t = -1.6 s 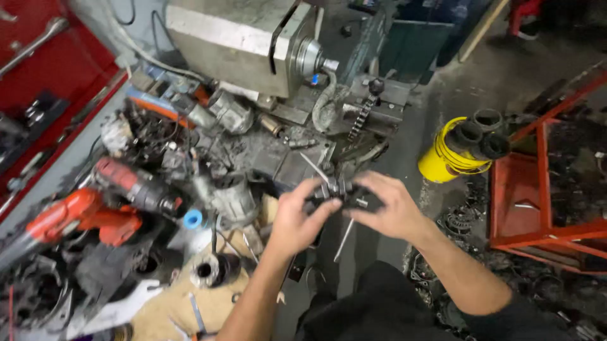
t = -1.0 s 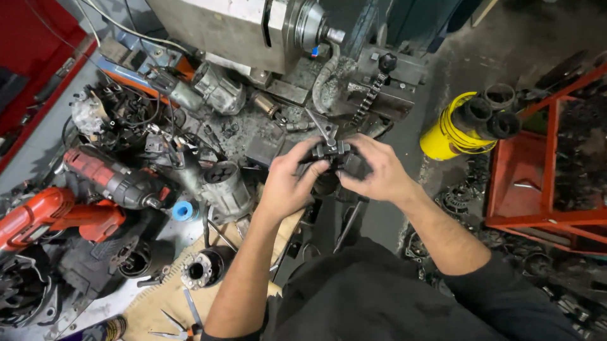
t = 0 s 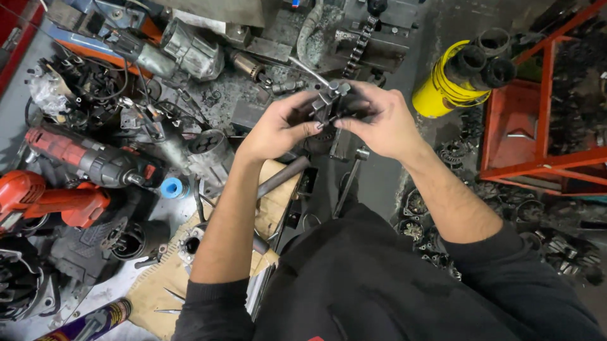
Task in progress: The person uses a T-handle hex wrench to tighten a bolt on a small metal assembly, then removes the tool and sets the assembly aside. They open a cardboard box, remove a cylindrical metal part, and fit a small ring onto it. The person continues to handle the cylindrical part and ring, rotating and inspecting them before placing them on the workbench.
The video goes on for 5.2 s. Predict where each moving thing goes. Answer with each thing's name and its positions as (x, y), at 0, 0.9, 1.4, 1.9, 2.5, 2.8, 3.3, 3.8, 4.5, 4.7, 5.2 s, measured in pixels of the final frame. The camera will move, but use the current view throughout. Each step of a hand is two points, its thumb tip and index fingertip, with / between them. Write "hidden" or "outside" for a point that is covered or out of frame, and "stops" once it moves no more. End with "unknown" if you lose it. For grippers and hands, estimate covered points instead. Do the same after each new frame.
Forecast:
metal bearing puller with crossbar: (329, 98) (321, 96) (319, 96) (319, 99) (318, 102) (320, 104) (315, 103) (317, 109) (318, 108) (316, 110) (308, 110)
T-handle wrench: (277, 228) (277, 228) (277, 228) (277, 228) (259, 240) (270, 235) (291, 225) (315, 212) (363, 220) (372, 236) (401, 97)
left hand: (321, 128)/(328, 97) (316, 126)/(322, 103) (315, 128)/(320, 102) (313, 129)/(318, 108) (304, 133)/(317, 100) (304, 133)/(315, 98) (308, 130)/(317, 101) (308, 134)/(319, 105) (311, 136)/(316, 110) (310, 137)/(315, 104) (304, 138)/(310, 104)
right hand: (334, 125)/(339, 89) (342, 108)/(343, 109) (339, 104)/(352, 122) (336, 104)/(348, 126) (274, 233)/(270, 230) (254, 242)/(251, 239) (250, 247)/(258, 243) (321, 196)/(317, 185) (355, 192)/(354, 181) (365, 213)/(361, 207) (389, 101)/(388, 94)

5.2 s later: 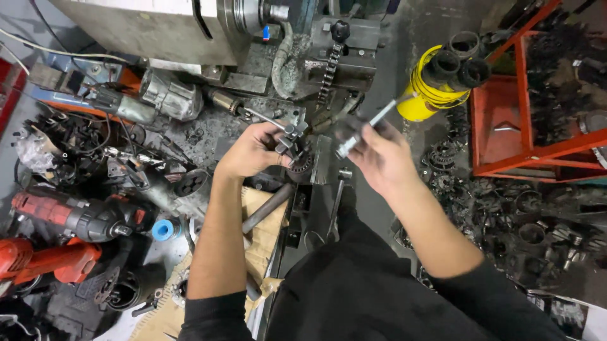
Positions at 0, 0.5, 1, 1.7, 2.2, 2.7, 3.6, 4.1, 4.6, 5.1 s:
T-handle wrench: (372, 123) (343, 118) (342, 121) (346, 118) (346, 122) (343, 119) (350, 113) (337, 101) stops
right hand: (365, 125)/(363, 118) (332, 120)/(339, 121) (345, 107)/(341, 109) (342, 113)/(344, 119) (342, 116)/(345, 120) (338, 115)/(345, 119) (344, 107)/(344, 104) (329, 97)/(334, 102) (324, 99)/(330, 104) (328, 99)/(329, 102)

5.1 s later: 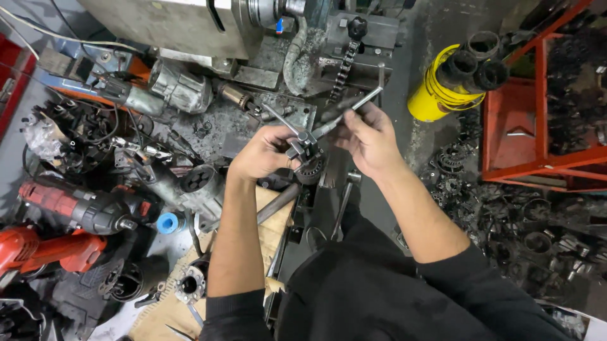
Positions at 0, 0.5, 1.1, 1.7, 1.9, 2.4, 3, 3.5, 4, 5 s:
metal bearing puller with crossbar: (303, 147) (304, 147) (300, 151) (300, 152) (300, 149) (300, 150) (300, 150) (299, 145) (293, 124) (288, 118)
T-handle wrench: (349, 111) (350, 113) (351, 114) (352, 119) (352, 118) (353, 119) (355, 119) (346, 115) (335, 97) (337, 92)
left hand: (302, 170)/(306, 136) (301, 171)/(307, 137) (298, 173)/(303, 141) (297, 172)/(302, 142) (298, 172)/(304, 141) (298, 172)/(302, 142) (297, 173)/(301, 143) (293, 169)/(297, 144) (283, 148)/(296, 120) (283, 138)/(292, 110)
right hand: (343, 105)/(343, 107) (346, 108)/(351, 110) (345, 107)/(346, 104) (353, 106)/(355, 112) (350, 110)/(352, 113) (354, 109)/(358, 114) (340, 108)/(347, 109) (338, 118)/(344, 119) (332, 99)/(330, 92) (327, 97)/(321, 99)

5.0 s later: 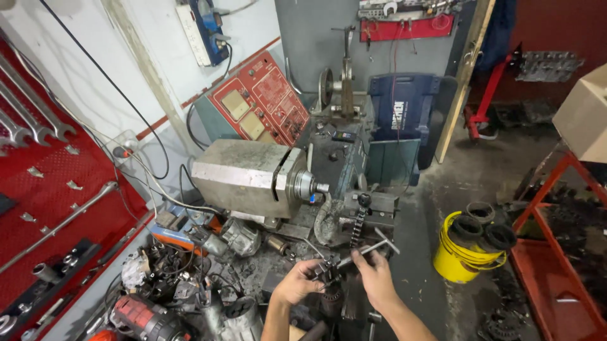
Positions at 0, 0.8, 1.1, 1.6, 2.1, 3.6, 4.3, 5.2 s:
metal bearing puller with crossbar: (327, 271) (328, 272) (329, 277) (329, 276) (331, 284) stops
T-handle wrench: (364, 252) (360, 252) (365, 255) (365, 256) (365, 257) (372, 271) (375, 273) (374, 278)
left hand: (323, 287)/(330, 265) (321, 291)/(325, 268) (330, 299)/(331, 273) (332, 302)/(333, 276) (332, 304)/(335, 283) (332, 306)/(334, 287) (331, 304)/(335, 283) (332, 307)/(335, 291)
right hand: (357, 255)/(353, 256) (359, 259)/(357, 250) (355, 255)/(358, 253) (357, 254)/(357, 258) (354, 255)/(354, 258) (368, 269)/(370, 271) (372, 269)/(372, 266) (396, 266)/(400, 274)

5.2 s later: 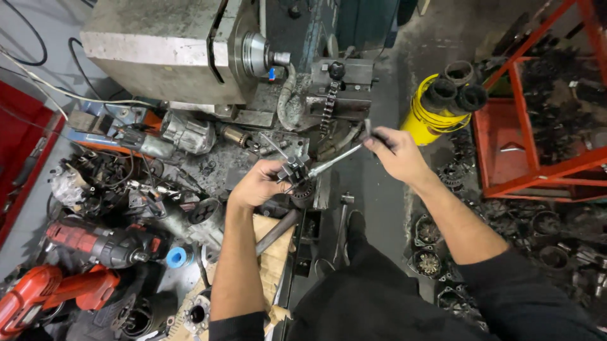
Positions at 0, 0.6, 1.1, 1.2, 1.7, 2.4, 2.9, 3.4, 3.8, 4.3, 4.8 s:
metal bearing puller with crossbar: (294, 171) (296, 168) (286, 169) (286, 170) (284, 170) (286, 170) (284, 172) (284, 174) (282, 175) (281, 174) (288, 176)
T-handle wrench: (340, 157) (343, 158) (339, 157) (338, 155) (333, 158) (336, 159) (336, 170) (337, 154) (325, 151) (321, 146) (331, 148)
left hand: (295, 191)/(297, 174) (290, 200)/(292, 161) (300, 182)/(294, 164) (301, 182)/(292, 159) (293, 183)/(290, 159) (296, 185)/(292, 160) (295, 186)/(293, 158) (293, 197)/(285, 166) (267, 189)/(276, 166) (292, 187)/(288, 170) (299, 188)/(291, 167)
right hand: (365, 142)/(369, 150) (383, 155)/(372, 138) (363, 134)/(362, 140) (357, 126)/(355, 122) (377, 146)/(360, 138) (365, 150)/(355, 135) (348, 164)/(341, 157) (352, 153)/(349, 159) (334, 143)/(329, 139) (325, 136)/(324, 133) (341, 133)/(327, 134)

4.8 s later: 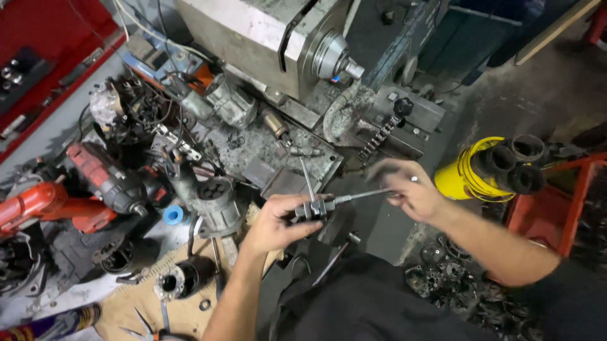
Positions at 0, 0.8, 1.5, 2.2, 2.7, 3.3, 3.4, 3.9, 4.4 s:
metal bearing puller with crossbar: (314, 209) (316, 207) (315, 208) (316, 206) (320, 208) (308, 211) (310, 210) (301, 211) (292, 215)
T-handle wrench: (368, 194) (373, 206) (366, 211) (367, 209) (373, 210) (367, 215) (372, 209) (357, 195) (348, 200)
left hand: (320, 226)/(321, 202) (322, 225)/(324, 197) (322, 228)/(320, 200) (326, 222)/(320, 198) (322, 226)/(322, 196) (313, 247)/(311, 202) (311, 245)/(309, 196) (333, 214)/(321, 202) (315, 224)/(302, 197)
right hand: (385, 184)/(371, 179) (391, 195)/(407, 216) (393, 212)/(387, 205) (378, 190)/(391, 216) (431, 179)/(405, 202) (388, 208)/(412, 231) (396, 209)/(390, 212) (366, 195)/(363, 188) (359, 200)/(371, 209)

